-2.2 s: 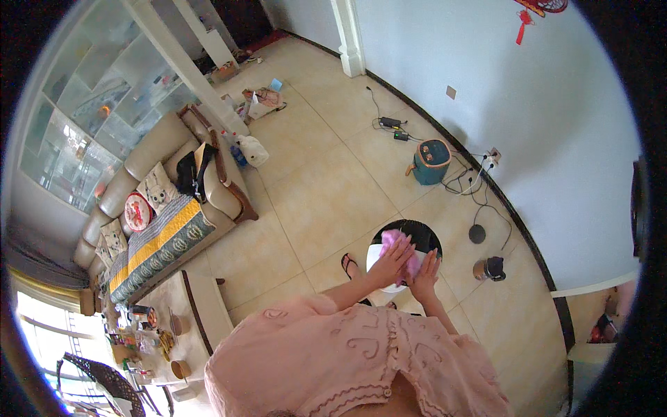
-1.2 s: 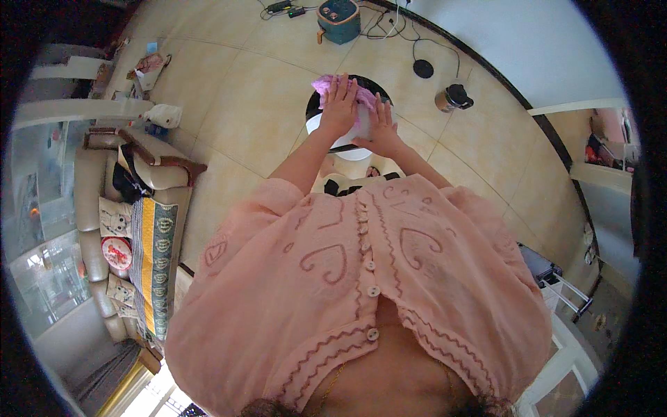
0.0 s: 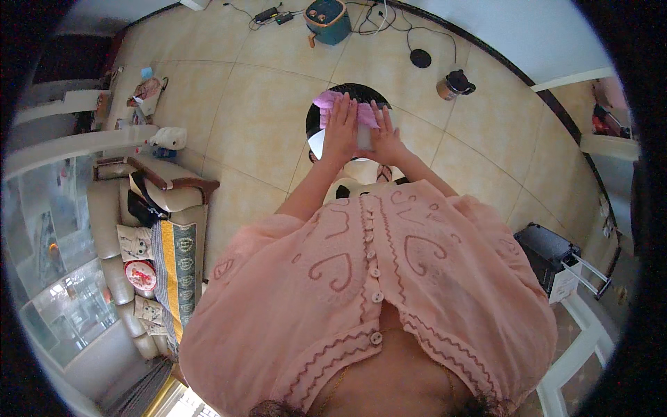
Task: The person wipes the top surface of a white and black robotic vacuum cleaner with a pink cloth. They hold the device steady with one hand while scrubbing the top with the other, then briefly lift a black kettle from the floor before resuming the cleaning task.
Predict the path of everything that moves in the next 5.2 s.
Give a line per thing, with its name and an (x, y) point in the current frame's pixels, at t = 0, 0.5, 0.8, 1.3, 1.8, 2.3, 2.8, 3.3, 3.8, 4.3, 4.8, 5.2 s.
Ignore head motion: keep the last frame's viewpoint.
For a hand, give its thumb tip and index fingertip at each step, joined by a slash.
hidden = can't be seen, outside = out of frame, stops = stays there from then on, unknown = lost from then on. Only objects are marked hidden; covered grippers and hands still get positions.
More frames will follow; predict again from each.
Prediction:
pink cloth: (344, 109) (330, 144) (312, 135) (333, 129) (325, 130) (337, 104) (334, 116) (354, 105) (343, 112) (342, 108) (414, 114) (383, 127)
left hand: (356, 125)/(354, 103) (336, 148)/(325, 129) (314, 129)/(309, 121) (344, 132)/(332, 113) (331, 130)/(318, 114) (343, 114)/(340, 101) (341, 119)/(332, 100) (353, 108)/(348, 90) (345, 115)/(342, 98) (323, 95)/(336, 98) (349, 118)/(342, 115) (364, 135)/(357, 108)
right hand: (357, 159)/(366, 112) (356, 150)/(368, 104) (354, 150)/(368, 104) (357, 148)/(371, 103) (356, 150)/(370, 103) (354, 148)/(366, 104) (351, 148)/(362, 105) (354, 147)/(367, 104) (353, 148)/(364, 106) (370, 110)/(376, 93) (415, 98)/(419, 100) (379, 116)/(383, 113)

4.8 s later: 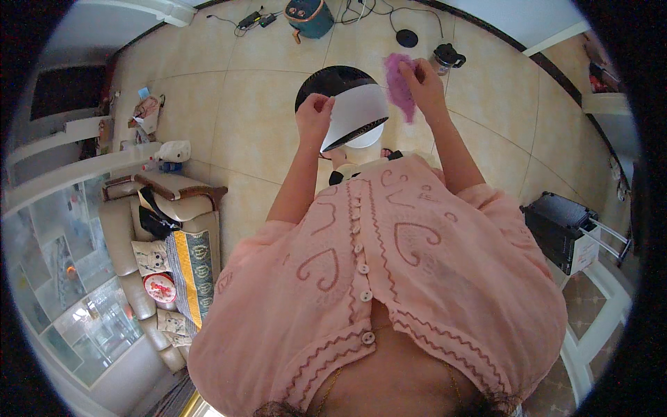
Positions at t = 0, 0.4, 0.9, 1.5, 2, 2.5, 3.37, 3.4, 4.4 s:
pink cloth: (399, 85) (373, 106) (373, 98) (368, 92) (370, 111) (379, 114) (358, 88) (357, 89) (368, 88)
left hand: (335, 101)/(329, 99) (354, 116)/(343, 90) stops
right hand: (396, 70)/(402, 72) (367, 95)/(371, 92) (363, 83)/(368, 80) (362, 83)/(368, 82) (367, 107)/(367, 102) (375, 112)/(373, 108) (359, 86)/(356, 83) (362, 91)/(359, 88) (368, 91)/(366, 85)

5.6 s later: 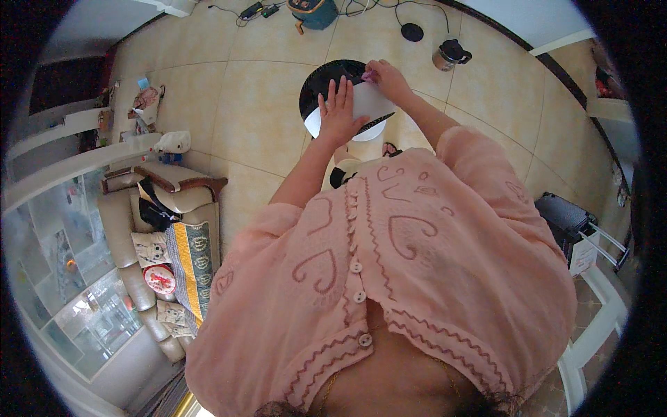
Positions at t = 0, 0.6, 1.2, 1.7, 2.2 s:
pink cloth: (371, 78) (377, 81) (399, 102) (372, 89) (381, 85)
right hand: (372, 78)/(370, 72) (374, 77)/(376, 73) (400, 92)/(393, 85) (355, 105)/(354, 101) (354, 89)/(351, 85)

